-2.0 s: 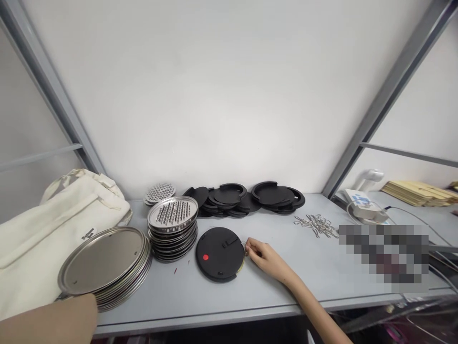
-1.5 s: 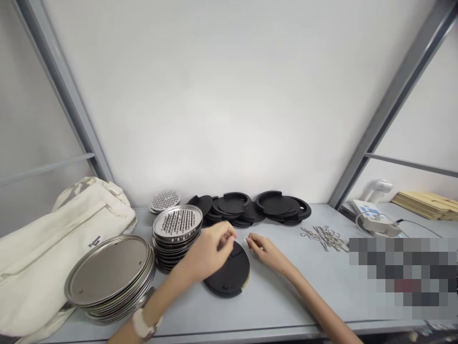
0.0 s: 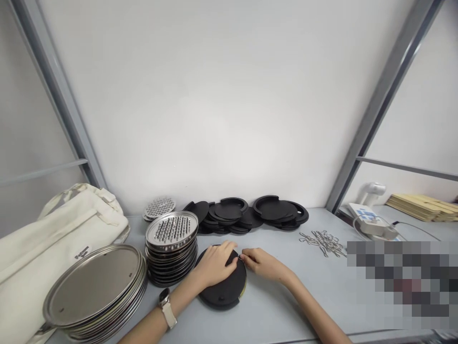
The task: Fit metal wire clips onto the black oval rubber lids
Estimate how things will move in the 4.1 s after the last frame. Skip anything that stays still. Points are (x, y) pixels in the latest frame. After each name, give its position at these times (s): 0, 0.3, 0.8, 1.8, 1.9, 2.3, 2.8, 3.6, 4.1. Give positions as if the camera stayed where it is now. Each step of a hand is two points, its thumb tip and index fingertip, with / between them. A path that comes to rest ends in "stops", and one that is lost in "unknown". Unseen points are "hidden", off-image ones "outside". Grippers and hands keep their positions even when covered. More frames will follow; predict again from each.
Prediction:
left hand: (236, 258)/(236, 250) (234, 259)/(231, 257) (238, 266)/(233, 264) (239, 266)/(238, 260) stops
right hand: (242, 254)/(252, 266) (244, 244)/(247, 253) (240, 251)/(249, 261) (243, 259)/(250, 267) stops

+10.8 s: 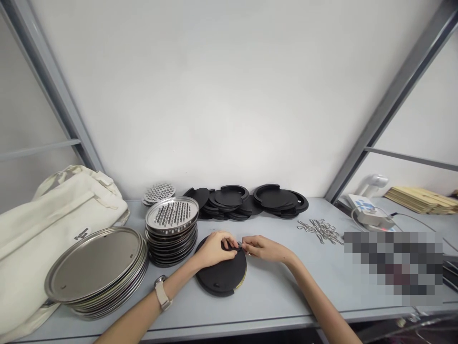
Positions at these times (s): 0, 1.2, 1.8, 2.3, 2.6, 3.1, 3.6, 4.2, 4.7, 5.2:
left hand: (236, 253)/(238, 248) (236, 240)/(232, 254) (237, 252)/(239, 248) (237, 252)/(236, 246) (237, 254)/(236, 249) (241, 260)/(237, 251) stops
right hand: (242, 246)/(252, 254) (243, 247)/(252, 254) (244, 247)/(253, 253) (245, 248)/(254, 253) (245, 248)/(255, 254) (249, 255)/(260, 261) stops

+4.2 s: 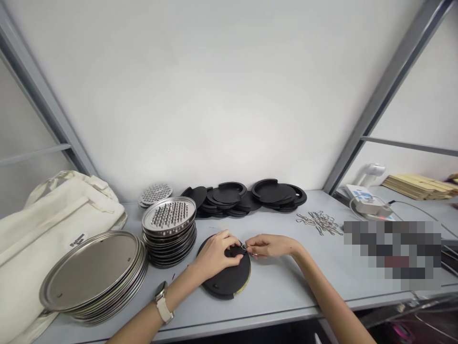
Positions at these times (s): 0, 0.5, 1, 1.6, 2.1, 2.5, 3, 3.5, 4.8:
metal wire clip: (244, 247) (243, 247) (243, 247) (244, 246) (246, 245) (246, 246) (243, 245) (243, 245) (246, 235)
left hand: (242, 258)/(242, 250) (241, 257)/(239, 251) (241, 258)/(238, 252) (241, 256)/(237, 246) (231, 238)/(232, 245) (236, 245)/(234, 240) (240, 253)/(240, 251) (240, 252)/(239, 248) (216, 224)/(216, 232)
right hand: (249, 252)/(259, 257) (249, 252)/(259, 258) (249, 253)/(259, 256) (250, 251)/(259, 257) (250, 249)/(259, 257) (249, 250)/(259, 258) (247, 248)/(256, 257) (247, 249)/(257, 258) (248, 237)/(252, 241)

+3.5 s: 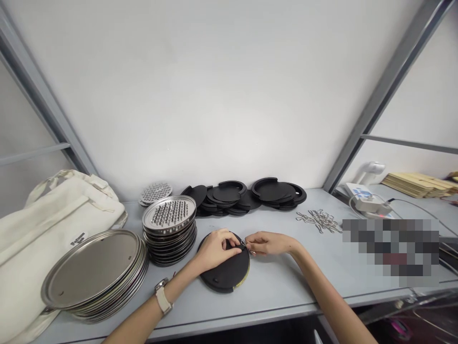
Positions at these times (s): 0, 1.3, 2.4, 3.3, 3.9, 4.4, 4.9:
black round lid with red dot: (223, 261) (222, 257) (223, 255) (224, 256) (220, 250) stops
metal wire clip: (243, 243) (246, 233) (242, 237) (244, 238) (243, 230) (242, 229) (237, 231)
left hand: (240, 250)/(239, 246) (217, 223)/(216, 230) (235, 246)/(222, 248) (236, 246)/(223, 248) (230, 239)/(229, 236) (230, 239)/(231, 238) (230, 239)/(234, 235)
right hand: (247, 247)/(257, 256) (248, 235)/(252, 240) (245, 241)/(254, 252) (250, 245)/(260, 251) (247, 235)/(251, 243) (245, 232)/(246, 239) (240, 231)/(246, 241)

